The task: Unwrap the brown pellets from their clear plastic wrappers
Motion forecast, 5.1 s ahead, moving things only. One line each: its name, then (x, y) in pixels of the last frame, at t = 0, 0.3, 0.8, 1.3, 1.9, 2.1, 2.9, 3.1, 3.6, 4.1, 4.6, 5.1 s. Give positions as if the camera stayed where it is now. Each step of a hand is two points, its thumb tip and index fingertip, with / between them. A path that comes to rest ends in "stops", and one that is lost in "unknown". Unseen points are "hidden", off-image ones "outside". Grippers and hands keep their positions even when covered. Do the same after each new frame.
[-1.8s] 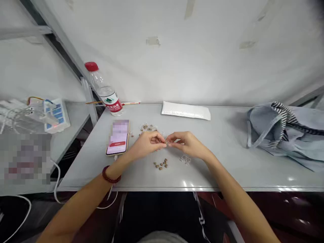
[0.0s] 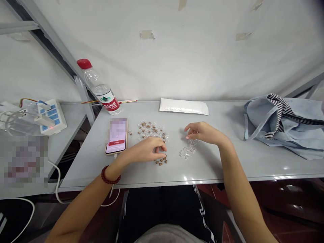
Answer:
brown pellet: hidden hidden (161, 150) (163, 150) (166, 141) (166, 140) (164, 138) (164, 139) hidden hidden hidden hidden
clear plastic wrapper: hidden hidden hidden (179, 143) (168, 141) (167, 140) (165, 139) (165, 139) hidden hidden hidden hidden
brown pellet: hidden hidden hidden hidden hidden hidden hidden hidden hidden (157, 162) (157, 149) (167, 144)
clear plastic wrapper: hidden hidden hidden hidden hidden hidden hidden hidden hidden hidden (192, 136) (169, 143)
left hand: (164, 155)/(166, 154) (165, 156)/(167, 158) (164, 152)/(164, 156) (163, 151)/(163, 154) (165, 141)/(166, 143) (164, 139)/(165, 142) (167, 141)/(167, 139) (165, 141)/(167, 140) (156, 134)/(158, 126) (154, 161)/(158, 161) (157, 151)/(158, 154) (168, 146)/(166, 145)
right hand: (187, 137)/(184, 134) (192, 138)/(188, 134) (190, 141)/(186, 138) (183, 144)/(178, 145) (170, 144)/(167, 146) (167, 143)/(165, 145) (165, 138)/(163, 143) (164, 139)/(162, 144) (187, 131)/(185, 130) (202, 140)/(197, 136) (195, 137)/(194, 138) (170, 142)/(166, 145)

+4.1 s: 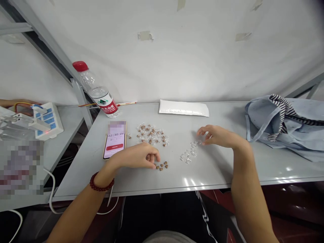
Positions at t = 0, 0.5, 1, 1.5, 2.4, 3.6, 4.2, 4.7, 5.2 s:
brown pellet: (157, 167) (157, 153) (167, 148) (169, 150) hidden hidden hidden hidden hidden
clear plastic wrapper: hidden (193, 138) (169, 147) (170, 150) hidden hidden hidden hidden hidden
left hand: (155, 166)/(159, 165) (157, 155)/(158, 158) (169, 150)/(167, 149) (171, 153)/(168, 153) (171, 160)/(170, 157) (163, 140)/(157, 134) (154, 149)/(151, 148) (159, 167)/(158, 163) (161, 163)/(165, 162)
right hand: (203, 142)/(198, 138) (196, 140)/(195, 140) (171, 146)/(167, 148) (170, 150)/(167, 153) (166, 154)/(162, 142) (191, 126)/(189, 126) (189, 137)/(190, 137) (195, 144)/(193, 143) (192, 142)/(189, 142)

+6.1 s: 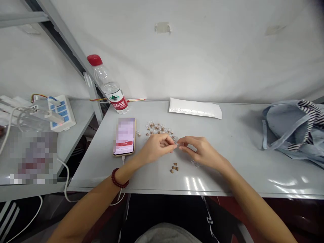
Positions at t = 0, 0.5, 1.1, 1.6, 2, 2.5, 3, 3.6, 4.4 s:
brown pellet: (175, 144) (177, 146) (179, 144) (177, 144) (178, 144) (180, 143) (180, 151) (179, 148) (179, 144)
clear plastic wrapper: (178, 144) (178, 146) (179, 144) (178, 144) (179, 144) (181, 143) (181, 151) (182, 149) (180, 144)
left hand: (177, 147)/(174, 147) (180, 149)/(173, 148) (181, 147)/(178, 152) (177, 146)/(173, 152) (178, 146)/(175, 153) (180, 146)/(179, 152) (184, 155)/(174, 157) (185, 153)/(182, 156) (179, 146)/(177, 145)

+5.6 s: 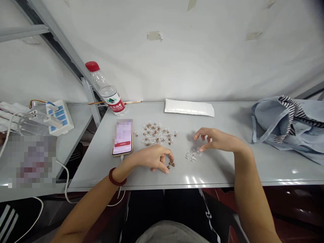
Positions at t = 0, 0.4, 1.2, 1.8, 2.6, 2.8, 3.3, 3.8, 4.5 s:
brown pellet: hidden (170, 159) (172, 148) (174, 146) (175, 149) (175, 151) hidden hidden hidden
clear plastic wrapper: hidden (193, 144) (178, 143) (177, 143) (176, 148) (176, 150) (172, 139) hidden hidden
left hand: (170, 173)/(173, 163) (171, 166)/(172, 162) (175, 151)/(173, 151) (176, 149)/(173, 148) (175, 152)/(173, 150) (175, 155)/(173, 151) (169, 142)/(166, 147) (171, 147)/(171, 149) (175, 149)/(177, 149)
right hand: (198, 148)/(195, 141) (195, 146)/(194, 146) (180, 145)/(177, 146) (180, 143)/(177, 149) (178, 148)/(177, 155) (177, 149)/(180, 157) (181, 138)/(174, 141) (193, 157)/(187, 150) (183, 148)/(181, 147)

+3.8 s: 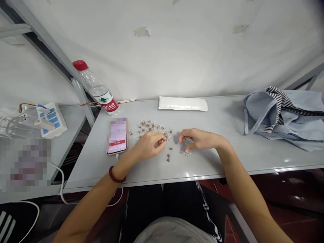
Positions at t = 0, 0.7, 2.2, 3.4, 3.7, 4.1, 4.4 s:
brown pellet: (171, 148) (169, 143) (170, 133) hidden hidden hidden hidden
clear plastic wrapper: hidden (174, 142) (171, 134) hidden hidden hidden hidden
left hand: (164, 142)/(164, 145) (169, 144)/(171, 144) (171, 140)/(170, 133) (170, 153)/(170, 153) (167, 155)/(172, 156) (169, 153)/(169, 154) (166, 147)/(166, 150)
right hand: (186, 151)/(180, 145) (176, 143)/(175, 142) (169, 135)/(169, 137) (186, 147)/(184, 144) (183, 143)/(181, 145) (181, 138)/(174, 137) (178, 138)/(173, 138)

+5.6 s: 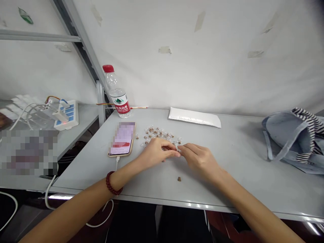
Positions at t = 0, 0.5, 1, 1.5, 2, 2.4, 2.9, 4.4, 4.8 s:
brown pellet: (179, 179) (179, 179) (179, 179) (179, 179) (180, 153) (180, 151) (178, 157) hidden hidden
clear plastic wrapper: hidden hidden (198, 170) (189, 161) (182, 151) (181, 151) (179, 157) (179, 154) hidden
left hand: (181, 155)/(179, 154) (184, 155)/(182, 157) (167, 139)/(167, 129) (179, 183)/(183, 178) (177, 157)/(183, 158) (179, 153)/(182, 152) (180, 161)/(176, 160) (179, 156)/(173, 155) (182, 156)/(174, 158)
right hand: (185, 151)/(178, 154) (180, 154)/(176, 152) (204, 174)/(195, 166) (192, 164)/(189, 162) (186, 152)/(183, 150) (183, 150)/(181, 150) (179, 157)/(179, 158) (186, 137)/(186, 141) (178, 160)/(180, 161)

